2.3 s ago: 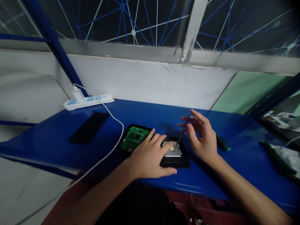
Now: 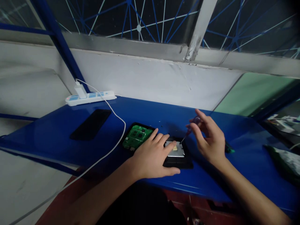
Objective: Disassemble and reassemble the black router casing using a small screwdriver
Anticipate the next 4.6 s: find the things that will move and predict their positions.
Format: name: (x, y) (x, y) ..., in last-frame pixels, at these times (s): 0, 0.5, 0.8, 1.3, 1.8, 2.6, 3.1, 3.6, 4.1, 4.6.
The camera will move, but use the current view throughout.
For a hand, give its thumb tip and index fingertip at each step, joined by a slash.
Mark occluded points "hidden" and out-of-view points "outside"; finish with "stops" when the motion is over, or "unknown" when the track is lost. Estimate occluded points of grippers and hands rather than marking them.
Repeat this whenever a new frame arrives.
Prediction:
small screwdriver with translucent purple and red handle: (190, 130) (191, 129) (190, 130) (190, 130) (190, 130) (190, 129) (190, 130) (190, 129) (190, 129) (182, 125)
right hand: (193, 127)/(196, 111) (194, 127)/(195, 110) (196, 127)/(200, 108) (197, 127)/(197, 110) (195, 127)/(193, 114) (194, 127)/(194, 113) (189, 128)/(193, 117) (195, 126)/(195, 115) (191, 127)/(193, 116) (187, 126)/(194, 121)

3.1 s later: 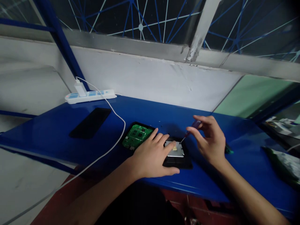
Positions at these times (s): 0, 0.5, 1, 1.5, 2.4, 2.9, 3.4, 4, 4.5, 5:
small screwdriver with translucent purple and red handle: (190, 130) (191, 130) (190, 129) (182, 124) (197, 125) (193, 131) (191, 133) stops
left hand: (180, 172)/(177, 143) (180, 172)/(177, 143) (180, 172)/(176, 143) (181, 173)/(176, 143) (181, 166)/(175, 142) (185, 163)/(181, 152) (186, 167)/(182, 156) stops
right hand: (189, 128)/(194, 117) (195, 126)/(196, 115) (191, 127)/(194, 116) (187, 126)/(194, 121) (206, 115)/(207, 111) (198, 118)/(196, 114) (196, 120)/(194, 116) stops

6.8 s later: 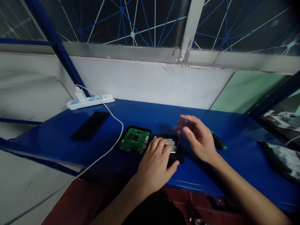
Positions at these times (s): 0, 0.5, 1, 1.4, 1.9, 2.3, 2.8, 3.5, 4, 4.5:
left hand: (176, 160)/(174, 151) (175, 160)/(173, 151) (175, 160)/(173, 152) (175, 159)/(174, 150) (176, 160)/(173, 150) (175, 158)/(173, 146) (173, 156)/(172, 150) stops
right hand: (183, 130)/(180, 117) (182, 132)/(180, 122) (190, 129)/(183, 116) (185, 133)/(180, 119) (180, 135)/(180, 124) (186, 132)/(180, 119) (180, 134)/(180, 122) (183, 132)/(180, 122) (180, 133)/(179, 121) (184, 132)/(181, 118)

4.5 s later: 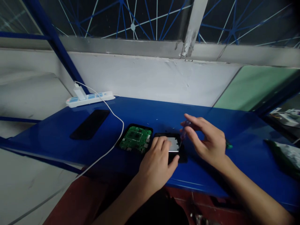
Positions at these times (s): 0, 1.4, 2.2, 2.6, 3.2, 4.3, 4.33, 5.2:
small screwdriver with translucent purple and red handle: (185, 133) (185, 132) (187, 133) (186, 133) (185, 134) (181, 123) (180, 123) (178, 131)
left hand: (175, 156)/(173, 147) (175, 156)/(174, 149) (175, 156)/(174, 147) (175, 156)/(174, 148) (176, 156)/(174, 146) (162, 163)/(161, 145) stops
right hand: (188, 130)/(186, 116) (186, 129)/(185, 113) (189, 128)/(186, 117) (194, 129)/(188, 114) (187, 133)/(184, 119) (183, 125)/(184, 117) (183, 125)/(184, 117) (185, 124)/(188, 116)

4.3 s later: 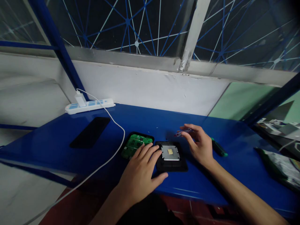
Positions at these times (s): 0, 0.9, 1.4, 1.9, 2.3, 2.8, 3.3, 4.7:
small screwdriver with translucent purple and red handle: (181, 133) (179, 140) (178, 140) (178, 140) (178, 140) (178, 140) (179, 139) (167, 136)
right hand: (183, 134)/(185, 127) (186, 134)/(188, 126) (183, 135)/(186, 128) (183, 136)/(184, 129) (183, 135)/(185, 128) (184, 135)/(185, 128) (184, 134)/(185, 127) (173, 134)/(169, 119)

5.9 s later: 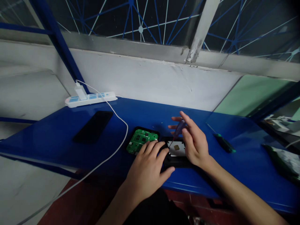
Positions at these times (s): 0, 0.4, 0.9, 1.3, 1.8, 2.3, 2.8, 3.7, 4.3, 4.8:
right hand: (184, 131)/(181, 113) (176, 134)/(177, 120) (175, 135)/(177, 119) (182, 133)/(180, 113) (175, 134)/(177, 117) (174, 135)/(176, 120) (182, 133)/(180, 114) (182, 131)/(181, 112) (184, 131)/(185, 110) (177, 133)/(178, 117)

